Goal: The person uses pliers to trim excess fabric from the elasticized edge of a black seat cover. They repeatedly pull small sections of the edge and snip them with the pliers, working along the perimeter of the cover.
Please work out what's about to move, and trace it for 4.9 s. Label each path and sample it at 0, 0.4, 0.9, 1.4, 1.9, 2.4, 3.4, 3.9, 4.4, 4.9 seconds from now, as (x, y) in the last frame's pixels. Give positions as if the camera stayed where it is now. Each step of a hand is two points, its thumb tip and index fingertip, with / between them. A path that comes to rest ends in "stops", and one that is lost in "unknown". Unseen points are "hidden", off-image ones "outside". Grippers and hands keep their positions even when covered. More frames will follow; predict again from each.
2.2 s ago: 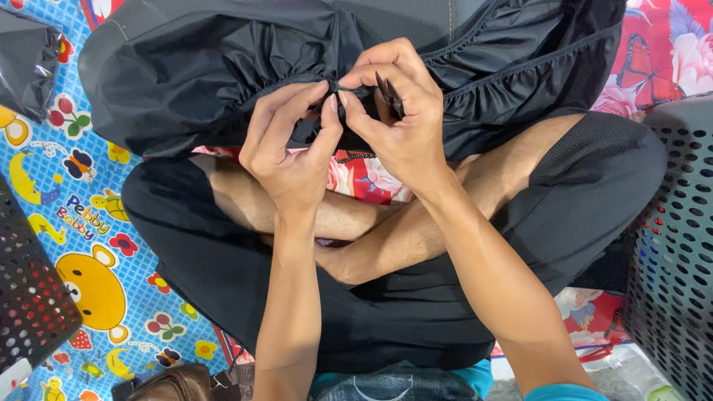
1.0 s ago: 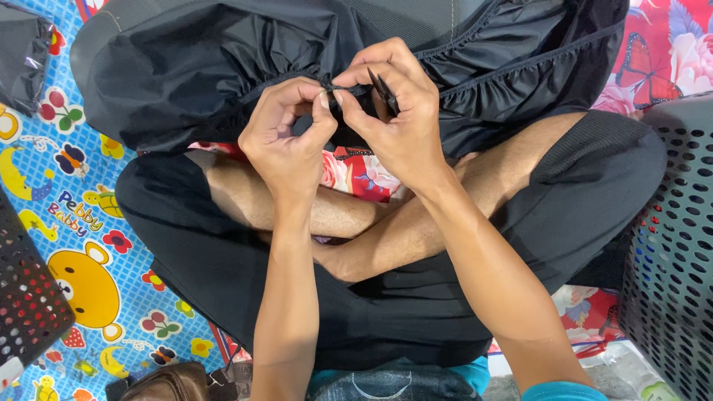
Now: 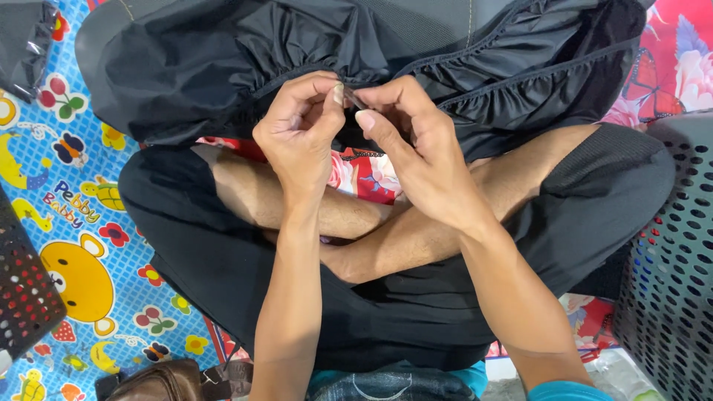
small black snipping pliers: (359, 102) (356, 97) (355, 97) (353, 96) (353, 96) (352, 96) (352, 97) (353, 98) (354, 96) (408, 91)
left hand: (339, 91)/(338, 88) (339, 93)/(335, 88) (339, 93)/(335, 88) (340, 92)/(336, 89) (338, 93)/(334, 91) (340, 94)/(337, 89) (340, 96)/(337, 91) (343, 99)/(338, 96) (343, 98)/(338, 95) (306, 116)/(302, 102)
right hand: (362, 118)/(357, 103) (364, 105)/(361, 110) (360, 105)/(358, 110) (357, 105)/(355, 105) (358, 105)/(356, 107) (358, 104)/(354, 106) (357, 105)/(353, 108) (357, 105)/(355, 107) (358, 102)/(358, 106) (372, 86)/(368, 76)

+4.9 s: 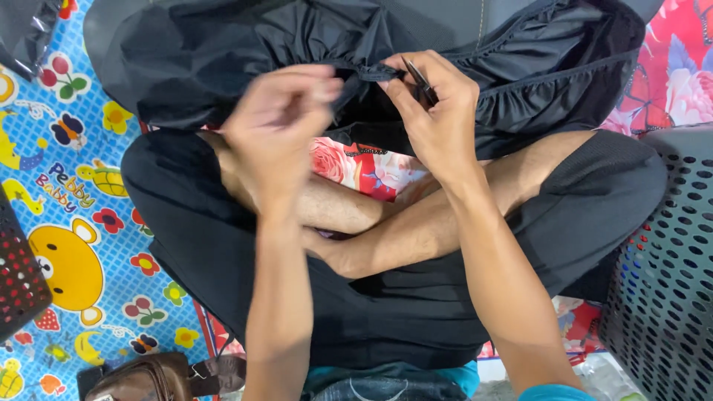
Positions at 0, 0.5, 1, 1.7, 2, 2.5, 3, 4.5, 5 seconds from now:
small black snipping pliers: (422, 85) (430, 71) (428, 83) (429, 96) (418, 109) (410, 117) (416, 112) (408, 83) (411, 88)
left hand: (322, 103)/(321, 88) (143, 270)/(156, 284) (210, 207)/(190, 197) (285, 44)/(290, 79) (257, 46)/(262, 81) (278, 48)/(282, 75) (364, 87)/(356, 78) (341, 83)/(344, 96) (343, 89)/(341, 102)
right hand: (388, 78)/(385, 69) (397, 65)/(394, 57) (394, 73)/(403, 69) (406, 52)/(414, 68) (401, 58)/(401, 75) (394, 67)/(394, 80) (398, 65)/(402, 78) (380, 80)/(372, 88) (369, 93)/(367, 89)

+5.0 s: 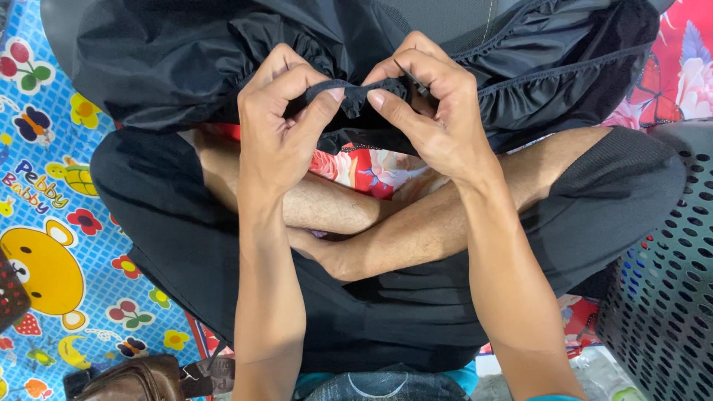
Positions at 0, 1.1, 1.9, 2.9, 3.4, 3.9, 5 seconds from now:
black elasticized seat cover: (343, 50) (338, 41) (328, 45) (327, 50) (327, 50) (334, 47) (338, 57)
small black snipping pliers: (416, 86) (368, 101) (362, 104) (357, 103) (356, 103) (412, 103) (418, 101)
left hand: (337, 86)/(335, 101) (324, 70)/(333, 90) (329, 72)/(318, 101) (325, 71)/(317, 104) (326, 70)/(323, 105) (326, 72)/(329, 99) (333, 83)/(334, 91)
right hand: (368, 91)/(365, 86) (361, 105)/(362, 70) (358, 100)/(357, 74) (363, 97)/(356, 77) (363, 96)/(356, 76) (369, 93)/(376, 45) (373, 101)/(374, 98)

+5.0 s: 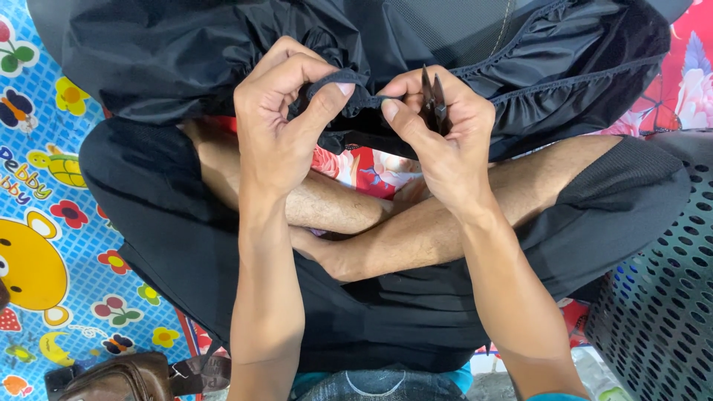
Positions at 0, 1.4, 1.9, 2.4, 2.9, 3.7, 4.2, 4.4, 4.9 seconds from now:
black elasticized seat cover: (354, 53) (406, 21) (417, 28) (410, 33) (418, 26) (433, 33) (420, 33) (432, 42) (444, 39)
small black snipping pliers: (435, 104) (435, 129) (395, 153) (390, 154) (426, 150) (458, 128) (442, 134) (431, 135) (449, 120)
left hand: (349, 81)/(348, 90) (290, 55)/(299, 57) (269, 67)/(295, 45) (266, 74)/(288, 42) (274, 48)/(305, 34) (285, 70)/(314, 57) (300, 72)/(333, 58) (321, 58)/(367, 72) (335, 76)/(389, 115)
right hand: (387, 101)/(388, 99) (380, 100)/(407, 75) (387, 102)/(385, 115) (384, 102)/(379, 118) (398, 91)/(415, 86) (420, 66)/(424, 58) (407, 77)/(440, 37) (411, 78)/(407, 63) (433, 60)/(426, 51)

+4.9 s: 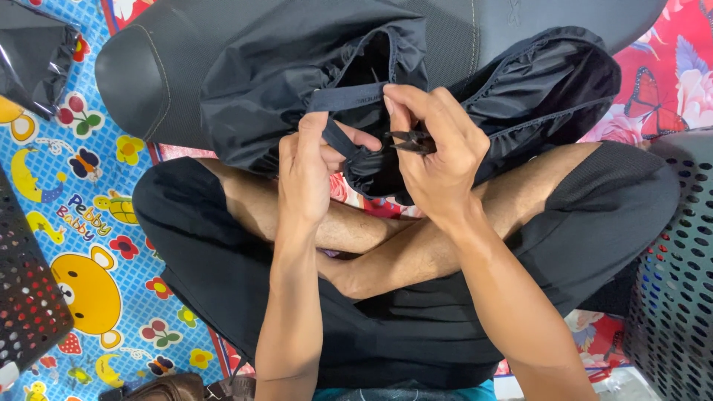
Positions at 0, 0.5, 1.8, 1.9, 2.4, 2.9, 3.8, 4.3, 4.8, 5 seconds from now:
small black snipping pliers: (413, 141) (423, 135) (419, 139) (424, 136) (436, 119) (448, 104) (448, 97) stops
left hand: (320, 115)/(372, 142) (318, 105)/(380, 145) (366, 131)/(347, 100) (373, 134)/(356, 115) (393, 124)/(375, 126) (359, 110)/(355, 92) (361, 115)/(364, 115) (363, 117)/(362, 98) (364, 113)/(368, 110) (364, 113)/(366, 113)
right hand: (394, 95)/(385, 89) (392, 98)/(390, 93) (393, 111)/(393, 118) (399, 113)/(399, 120) (393, 103)/(395, 91) (395, 98)/(408, 98) (398, 96)/(412, 94) stops

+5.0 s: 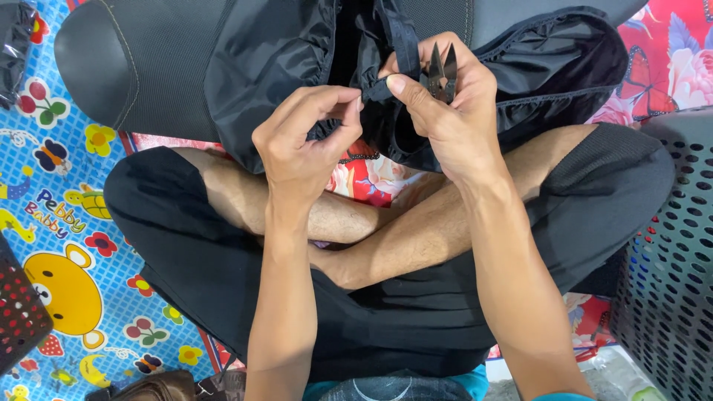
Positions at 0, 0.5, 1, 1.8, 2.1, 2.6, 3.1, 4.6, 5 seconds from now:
black elasticized seat cover: (401, 56) (403, 56) (405, 54) (389, 64) (374, 65) (384, 67) (387, 69) (390, 71) (383, 74)
small black snipping pliers: (442, 76) (443, 76) (445, 74) (399, 144) (390, 134) (396, 124) (398, 126) (402, 128) (400, 134)
left hand: (352, 94)/(354, 94) (353, 110)/(353, 111) (362, 99)/(357, 94) (353, 91)/(359, 88) (360, 96)/(364, 96) (366, 100)/(373, 100) (367, 100)/(374, 102) (369, 105)/(377, 107) (355, 90)/(364, 85)
right hand: (388, 77)/(407, 71) (390, 74)/(404, 68) (391, 74)/(405, 68) (400, 143)/(398, 120) (395, 126)/(379, 114) (401, 123)/(388, 114) (401, 122)/(390, 115) (403, 123)/(398, 111) (401, 130)/(393, 118)

